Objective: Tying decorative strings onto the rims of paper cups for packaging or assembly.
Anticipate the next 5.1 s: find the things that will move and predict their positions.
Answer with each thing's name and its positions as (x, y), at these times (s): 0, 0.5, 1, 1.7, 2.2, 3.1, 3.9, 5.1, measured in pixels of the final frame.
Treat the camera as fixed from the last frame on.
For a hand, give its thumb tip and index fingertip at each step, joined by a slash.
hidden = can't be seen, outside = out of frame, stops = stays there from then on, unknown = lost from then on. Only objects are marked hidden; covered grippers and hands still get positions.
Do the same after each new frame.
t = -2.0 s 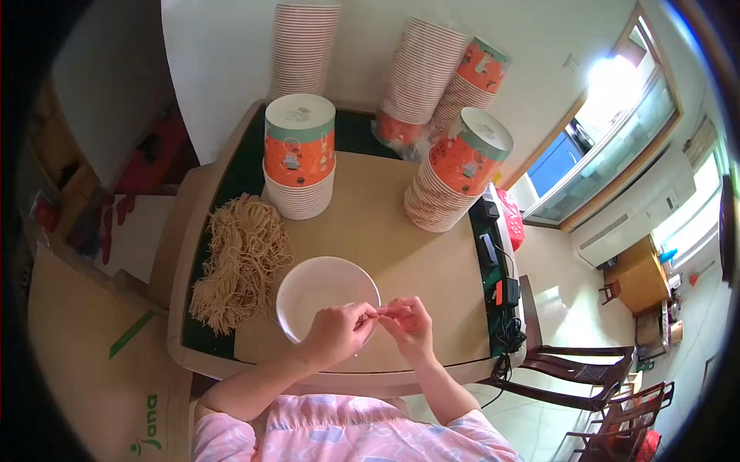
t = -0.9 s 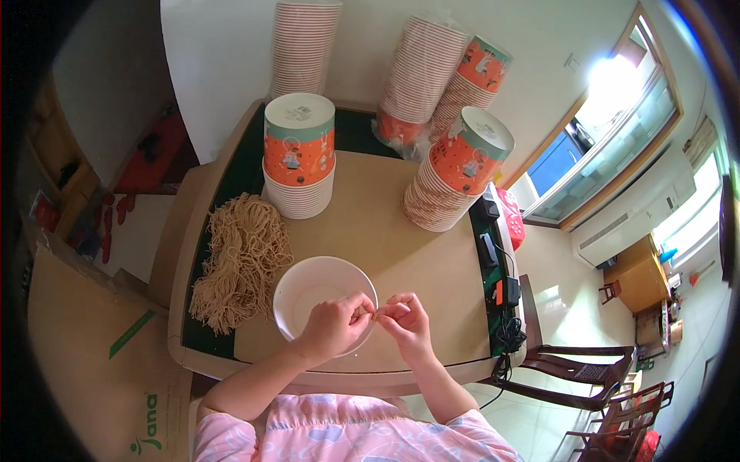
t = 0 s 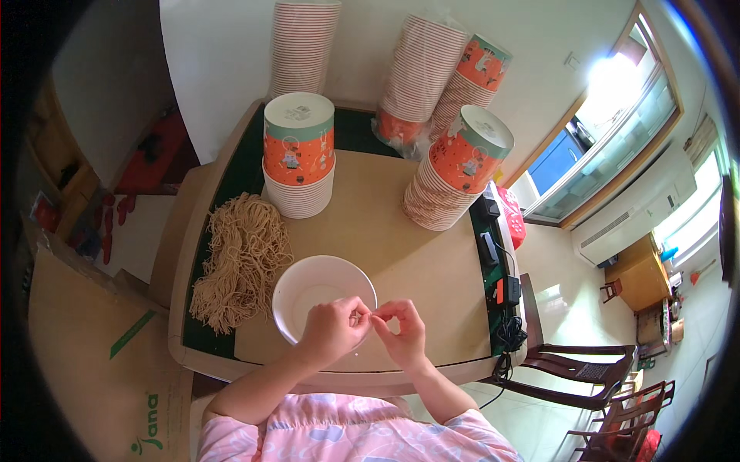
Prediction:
left hand: (368, 317)/(362, 316) (353, 312)/(351, 310) (348, 316)/(348, 308) (364, 318)/(364, 312) (366, 319)/(363, 312) (354, 318)/(352, 312) (353, 316)/(355, 307) (357, 315)/(352, 314)
right hand: (373, 320)/(384, 310) (364, 322)/(363, 308) (371, 317)/(367, 306) (371, 318)/(372, 296) (371, 318)/(372, 298) (369, 317)/(370, 299) (365, 317)/(365, 310) (366, 318)/(366, 314)

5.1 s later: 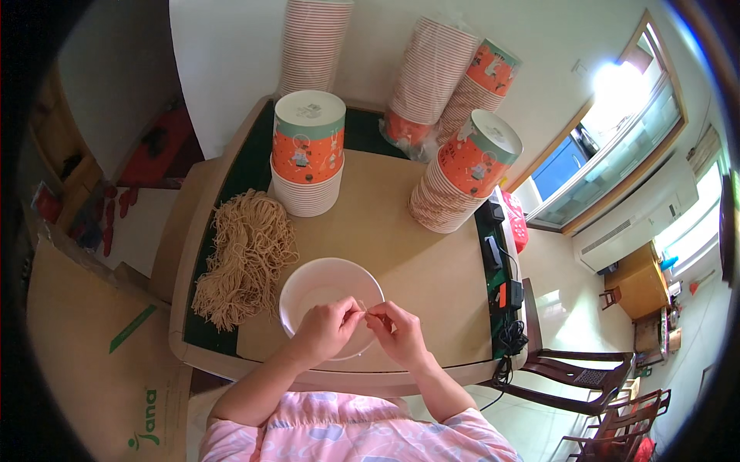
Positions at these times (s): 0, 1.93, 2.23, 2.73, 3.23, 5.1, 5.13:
paper cup with white interior: (332, 306) (326, 305) (327, 304) (345, 287) (352, 271) (342, 266) (339, 265)
piece of tan twine: (364, 311) (372, 316) (373, 318) (363, 288) (350, 285) (356, 326) (359, 326)
left hand: (362, 316)/(357, 314) (362, 319)/(357, 325) (364, 323)/(358, 328) (340, 310)/(352, 287) (333, 311)/(349, 299) (348, 322)/(349, 315) (353, 322)/(354, 315)
right hand: (370, 318)/(371, 315) (382, 318)/(386, 314) (382, 318)/(386, 314) (394, 264)/(393, 264) (353, 337)/(354, 312) (481, 367)/(485, 348) (469, 374)/(470, 358)

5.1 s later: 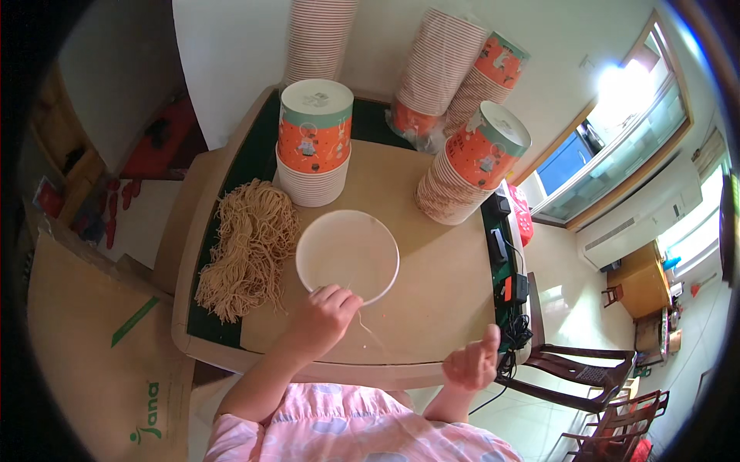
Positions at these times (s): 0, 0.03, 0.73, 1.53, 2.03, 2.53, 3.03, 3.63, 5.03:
paper cup with white interior: (348, 258) (345, 256) (353, 275) (352, 275) (350, 280) (350, 282) (350, 284) (339, 269) (342, 269)
piece of tan twine: (361, 318) (364, 318) (363, 312) (355, 293) (344, 297) (345, 300) (346, 300) (341, 291) (335, 281)
left hand: (353, 314)/(354, 307) (359, 314)/(359, 307) (356, 315)/(355, 311) (364, 334)/(366, 328) (352, 328)/(355, 321) (349, 332)/(347, 329) (353, 339)/(350, 327) (353, 320)/(358, 311) (355, 308)/(355, 299)
right hand: (487, 361)/(491, 342) (475, 368)/(476, 352) (410, 316)/(403, 306) (366, 345)/(362, 320) (393, 322)/(386, 311) (440, 313)/(445, 300) (382, 349)/(378, 345) (384, 335)/(384, 328) (369, 317)/(371, 308)

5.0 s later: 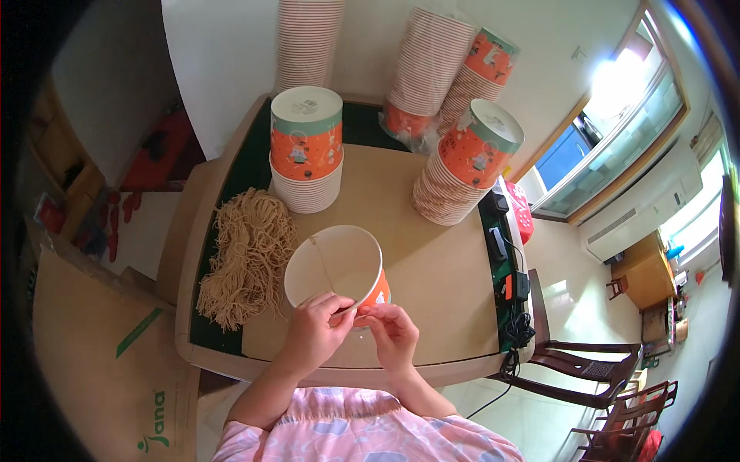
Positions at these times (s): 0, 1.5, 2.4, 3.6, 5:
paper cup with white interior: (338, 274) (326, 280) stops
right hand: (366, 321)/(368, 311) (367, 313)/(368, 305) (366, 315)/(369, 309) (370, 317)/(372, 312) (382, 311)/(384, 310)

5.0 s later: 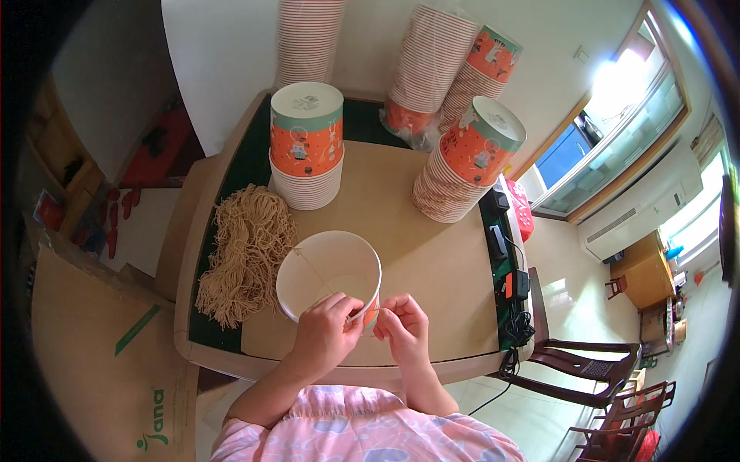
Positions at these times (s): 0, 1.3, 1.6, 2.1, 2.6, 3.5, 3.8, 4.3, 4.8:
paper cup with white interior: (328, 278) (326, 278) (327, 279) (332, 285) (336, 289) (342, 289) (342, 292) (338, 289) (337, 287)
piece of tan twine: (327, 289) (324, 287) (324, 287) (338, 292) (340, 293) (367, 298) (366, 296) (381, 293) (387, 294)
left hand: (361, 318)/(358, 309) (354, 317)/(355, 306) (357, 319)/(359, 305) (369, 316)/(372, 308) (371, 313)/(367, 311) (359, 301)/(356, 298) (361, 299)/(358, 295) (379, 302)/(379, 286) (385, 307)/(379, 305)
right hand: (383, 309)/(385, 308) (369, 317)/(373, 315) (367, 316)/(372, 314) (380, 315)/(382, 311) (391, 315)/(393, 302) (406, 311)/(406, 302) (379, 307)/(383, 296) (380, 296)/(385, 293) (389, 295)/(393, 294)

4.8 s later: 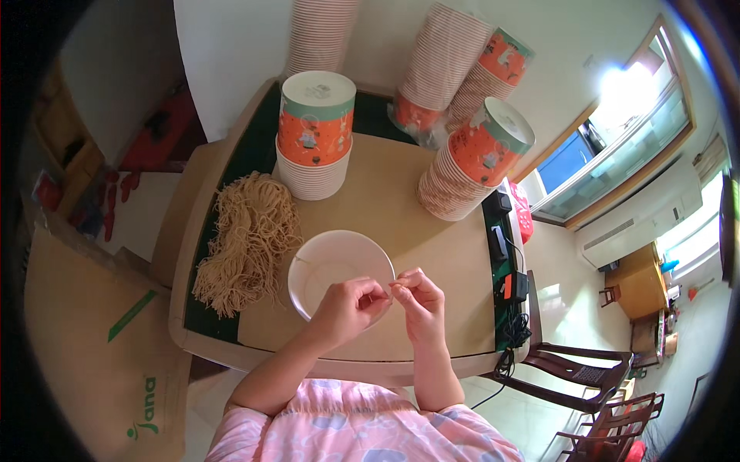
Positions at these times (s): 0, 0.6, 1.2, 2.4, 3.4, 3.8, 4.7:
piece of tan twine: (391, 289) (388, 297) (381, 295) (374, 287) (383, 292) (382, 290) (379, 299)
left hand: (388, 302)/(382, 299) (388, 302)/(380, 304) (381, 296)/(378, 282) (360, 300)/(371, 293) (380, 290)/(383, 294) (376, 291)/(379, 293) (373, 302)/(372, 300)
right hand: (393, 290)/(397, 289) (394, 294)/(398, 297) (394, 289)/(396, 288) (385, 284)/(386, 282) (384, 297)/(390, 293) (384, 298)/(385, 293) (379, 303)/(382, 296)

